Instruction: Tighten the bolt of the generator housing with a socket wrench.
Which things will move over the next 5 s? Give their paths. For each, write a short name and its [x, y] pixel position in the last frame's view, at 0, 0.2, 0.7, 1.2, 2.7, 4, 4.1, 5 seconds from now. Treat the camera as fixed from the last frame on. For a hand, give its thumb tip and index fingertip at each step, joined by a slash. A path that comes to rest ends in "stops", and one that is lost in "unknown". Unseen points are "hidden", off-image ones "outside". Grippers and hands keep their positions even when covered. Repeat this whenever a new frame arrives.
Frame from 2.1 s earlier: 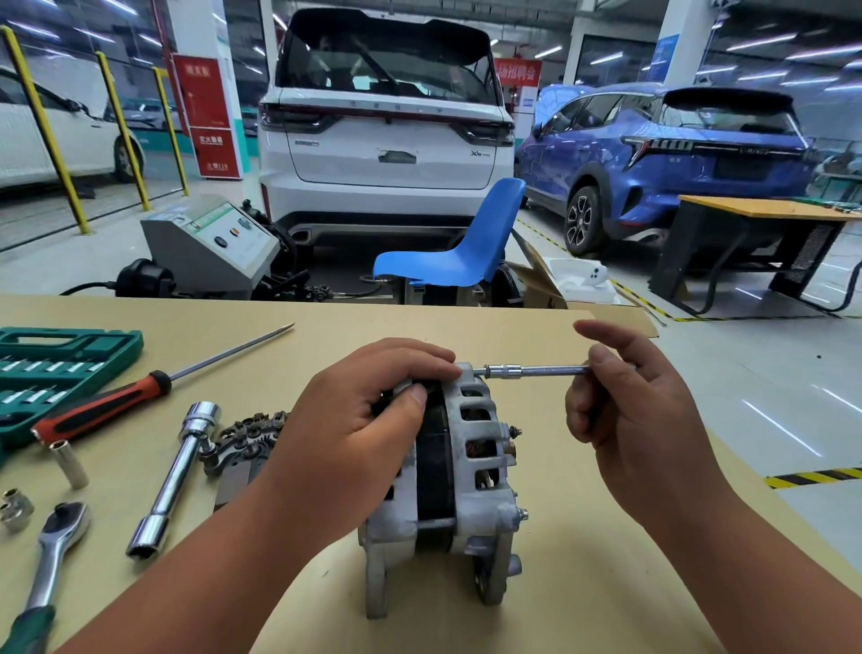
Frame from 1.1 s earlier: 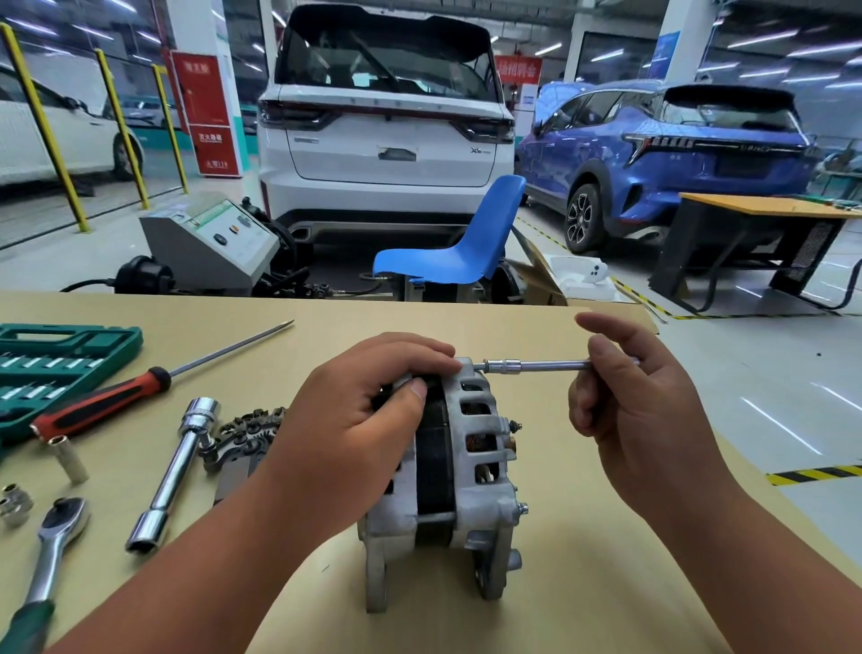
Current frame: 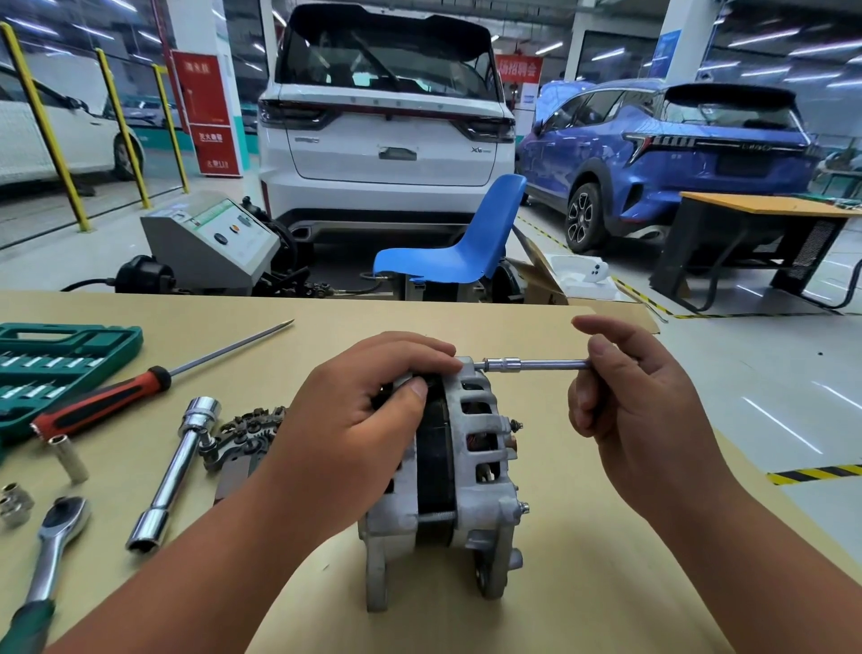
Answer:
right hand: [594, 341]/[571, 320] [588, 360]/[565, 326] [589, 356]/[565, 328] [592, 344]/[569, 325] [589, 348]/[564, 331] [582, 358]/[560, 340] stops

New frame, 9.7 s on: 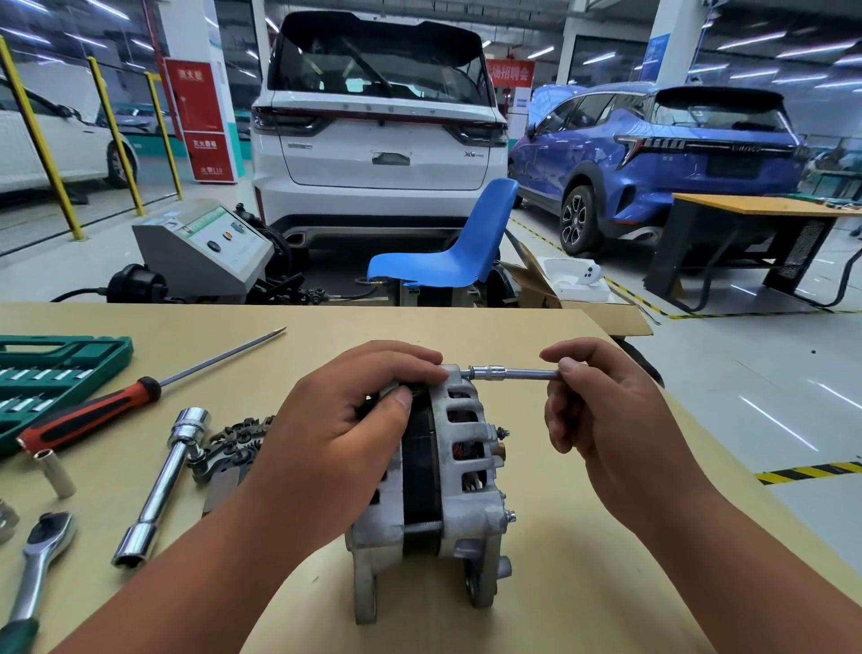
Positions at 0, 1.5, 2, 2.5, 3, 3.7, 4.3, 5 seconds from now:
right hand: [562, 364]/[538, 360] [563, 364]/[539, 360] [563, 366]/[539, 360] [563, 366]/[539, 360] [563, 366]/[539, 360] [572, 355]/[586, 289] [573, 363]/[552, 328] [574, 354]/[560, 319]

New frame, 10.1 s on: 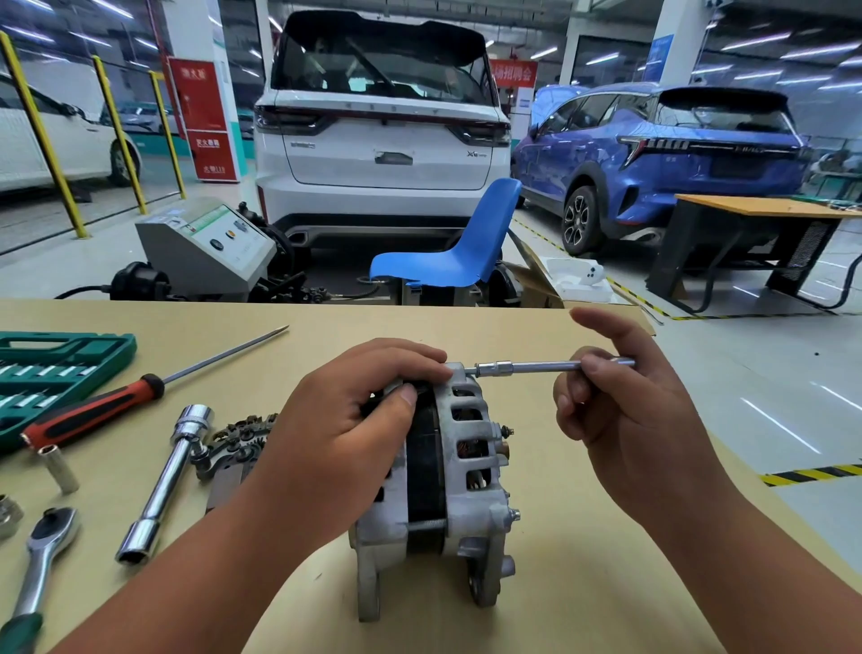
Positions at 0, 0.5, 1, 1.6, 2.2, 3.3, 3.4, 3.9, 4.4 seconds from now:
right hand: [580, 365]/[564, 315] [581, 369]/[560, 319] [580, 363]/[559, 319] [576, 370]/[555, 329] [578, 342]/[555, 331] [583, 359]/[558, 331] [580, 361]/[561, 322] [580, 362]/[561, 323] [580, 351]/[563, 321]

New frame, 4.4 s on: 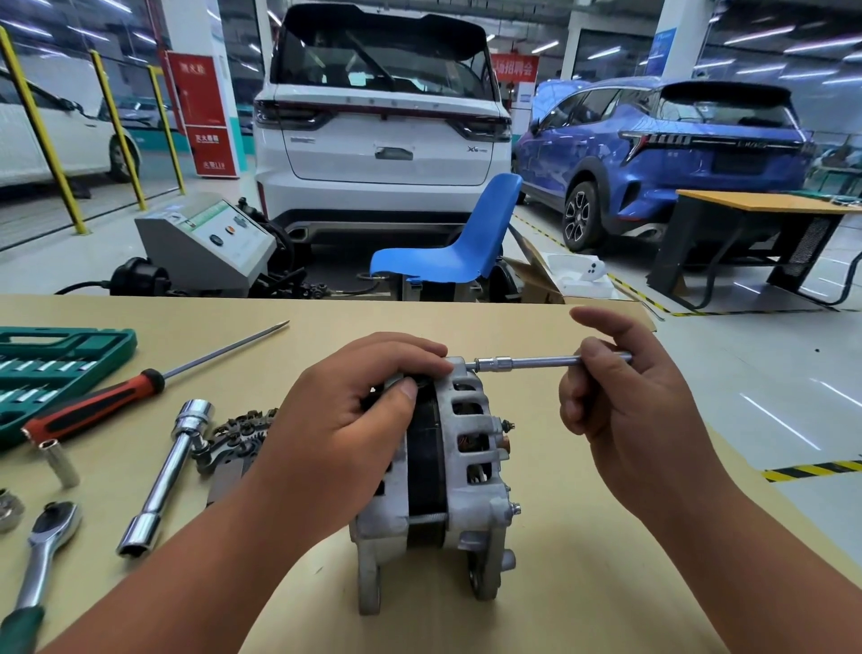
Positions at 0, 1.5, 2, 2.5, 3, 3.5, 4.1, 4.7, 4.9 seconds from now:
right hand: [581, 346]/[564, 316] [582, 348]/[556, 326] stops

